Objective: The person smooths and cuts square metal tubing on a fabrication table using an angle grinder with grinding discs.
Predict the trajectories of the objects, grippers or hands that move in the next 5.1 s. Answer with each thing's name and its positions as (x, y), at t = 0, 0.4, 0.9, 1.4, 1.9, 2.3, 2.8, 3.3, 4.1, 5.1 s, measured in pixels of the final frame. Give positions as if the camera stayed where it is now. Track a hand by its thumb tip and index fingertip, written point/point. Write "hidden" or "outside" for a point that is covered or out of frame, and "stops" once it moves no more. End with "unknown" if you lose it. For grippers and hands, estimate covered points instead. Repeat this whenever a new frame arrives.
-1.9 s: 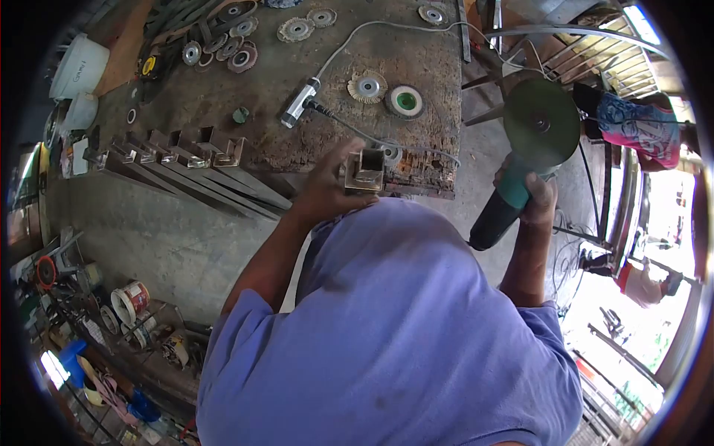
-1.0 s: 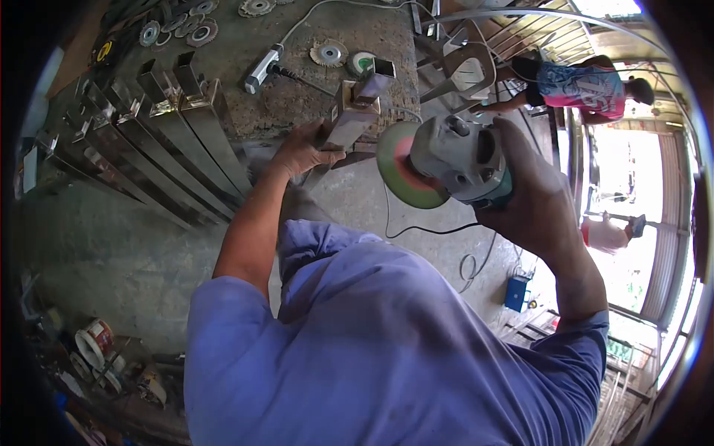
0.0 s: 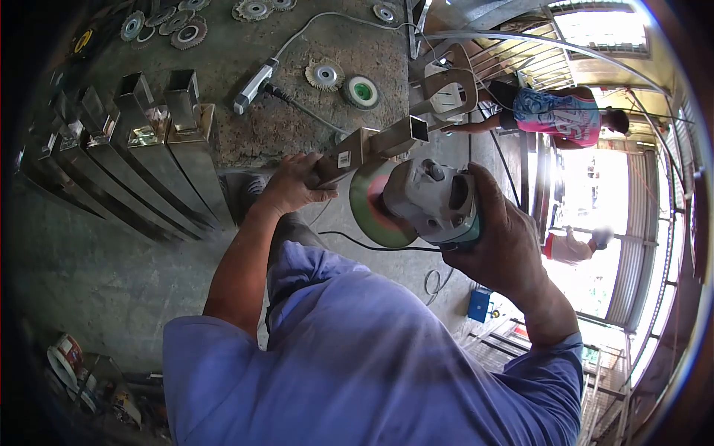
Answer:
green angle grinder: (426, 202) (426, 200) (424, 200) (467, 222) (510, 239) (476, 232) (472, 190) (467, 181) (469, 184) (438, 211)
left hand: (335, 198)/(321, 161) (334, 197)/(323, 161) (333, 197)/(321, 160) (329, 201)/(309, 172) (494, 327)/(484, 292) (499, 282)/(487, 285) (507, 216)/(507, 242) (506, 207)/(508, 231) (508, 206)/(516, 231) (491, 256)/(486, 284)
right hand: (454, 246)/(475, 162) (456, 245)/(474, 162) (447, 246)/(471, 158) (470, 266)/(504, 193) (525, 267)/(507, 223) (482, 278)/(499, 205) (492, 239)/(495, 164) (490, 228)/(494, 151) (494, 224)/(493, 163) (462, 261)/(459, 181)

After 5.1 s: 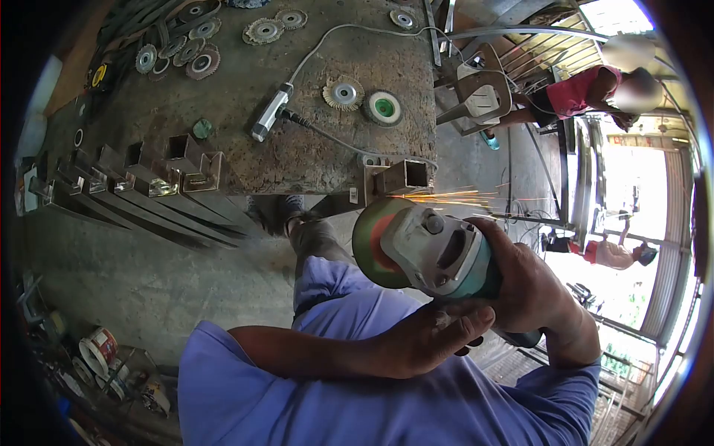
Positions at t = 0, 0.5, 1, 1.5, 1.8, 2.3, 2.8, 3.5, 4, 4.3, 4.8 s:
green angle grinder: (441, 256) (446, 252) (432, 255) (427, 255) (420, 254) (434, 256) (429, 253) (434, 255) (446, 253) (452, 248) (450, 247)
left hand: (487, 311)/(488, 328) (496, 311)/(500, 323) (485, 322)/(485, 330) (476, 321)/(481, 334) (470, 322)/(477, 333) (478, 323)/(491, 316) (478, 320)/(494, 314) (487, 320)/(499, 318) (499, 314)/(506, 308) (503, 306)/(508, 303) (502, 308)/(508, 300)
right hand: (460, 310)/(466, 224) (466, 309)/(474, 222) (450, 315)/(461, 221) (446, 317)/(456, 219) (440, 317)/(448, 220) (451, 317)/(458, 222) (449, 311)/(453, 215) (455, 313)/(461, 220) (467, 311)/(472, 219) (472, 305)/(476, 215) (472, 304)/(475, 214)

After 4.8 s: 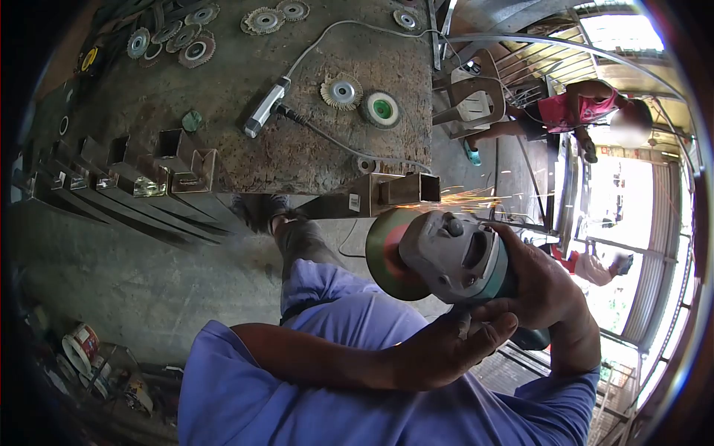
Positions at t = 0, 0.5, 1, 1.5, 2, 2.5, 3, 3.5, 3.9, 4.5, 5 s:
green angle grinder: (455, 261) (442, 267) (432, 266) (530, 290) (528, 315) (518, 331) (528, 328) (523, 320) (532, 316) (505, 295) (478, 270)
square steel tube post: (359, 200) (359, 200) (359, 200) (359, 200) (377, 205) (374, 203) (389, 213) (388, 191) (390, 195) stops
left hand: (507, 323)/(507, 312) (491, 341)/(495, 332) (488, 336)/(486, 341) (449, 371)/(451, 304) (377, 229)/(393, 181) (391, 220)/(363, 181) (419, 226)/(396, 196) (414, 208)/(377, 172) (418, 215)/(383, 177) (498, 380)/(475, 358) (511, 311)/(502, 320)
right hand: (476, 318)/(482, 229) (462, 324)/(468, 232) (453, 324)/(459, 230) (543, 348)/(527, 259) (542, 333)/(527, 290) (534, 347)/(520, 306) (545, 346)/(528, 306) (541, 337)/(522, 301) (550, 332)/(531, 295) (498, 343)/(521, 278) (492, 319)/(503, 249)

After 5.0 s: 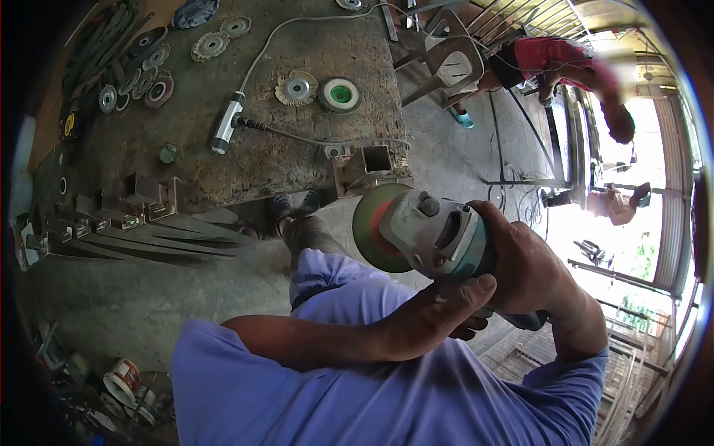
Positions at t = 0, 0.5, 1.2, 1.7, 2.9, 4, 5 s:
green angle grinder: (442, 237) (431, 233) (426, 232) (404, 238) (410, 237) (450, 209) (451, 196)
left hand: (482, 281)/(489, 291) (484, 275)/(491, 296) (480, 280)/(494, 300) (460, 299)/(472, 295) (472, 295)/(483, 294) (501, 255)/(509, 278) (499, 241)/(514, 250)
right hand: (466, 292)/(468, 209) (461, 285)/(457, 203) (455, 287)/(452, 204) (433, 293)/(428, 205) (435, 294)/(437, 207) (468, 264)/(477, 189) (475, 252)/(481, 173)

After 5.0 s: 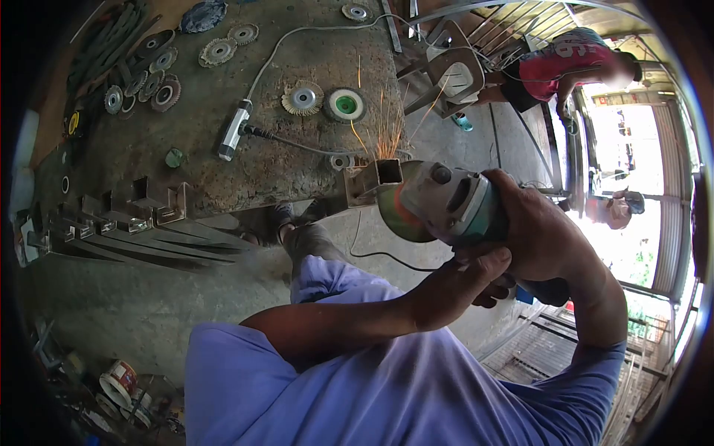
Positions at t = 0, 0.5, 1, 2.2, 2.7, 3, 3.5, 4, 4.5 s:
green angle grinder: (455, 207) (484, 221) (526, 289) (492, 383) (469, 404) (461, 403) (467, 403) (520, 346) (525, 325)
square steel tube post: (351, 190) (351, 190) (352, 205) (150, 288) (152, 258) (149, 262) (232, 282) (243, 200) (249, 207)
left hand: (500, 250)/(514, 258) (513, 269)/(520, 278) (367, 235)/(337, 203) (179, 290)/(172, 281) (176, 264)/(142, 257) (175, 264)/(148, 251) (264, 294)/(235, 273) (263, 218)/(231, 221) (209, 212)/(172, 235)
right hand: (478, 261)/(483, 185) (492, 270)/(510, 209) (547, 308)/(525, 267) (509, 396)/(495, 365) (485, 417)/(480, 377) (480, 416)/(465, 384) (480, 418)/(460, 386) (531, 359)/(521, 327) (541, 338)/(531, 293)

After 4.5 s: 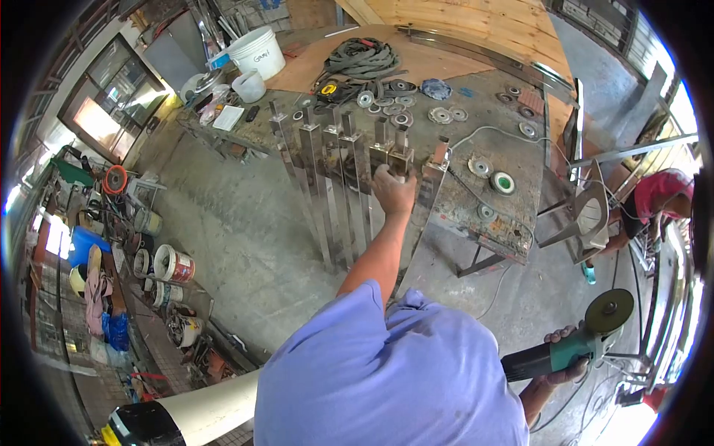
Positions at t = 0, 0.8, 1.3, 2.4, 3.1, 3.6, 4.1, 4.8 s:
green angle grinder: (573, 348) (545, 356) (524, 355) (594, 362) (569, 254) (530, 207) stops
square steel tube post: (398, 167) (403, 177) (401, 191) (492, 198) (488, 212) (487, 224) stops
left hand: (412, 173)/(387, 166) (418, 185)/(401, 176) (422, 205)/(416, 184) (510, 210)/(498, 191) (500, 226)/(491, 201) (487, 241)/(482, 217) (487, 240)/(481, 213) (486, 240)/(481, 211)
right hand: (584, 363)/(585, 319) (551, 379)/(555, 331) (535, 376)/(532, 329) (598, 374)/(596, 349) (565, 271)/(579, 246) (534, 223)/(541, 197) stops

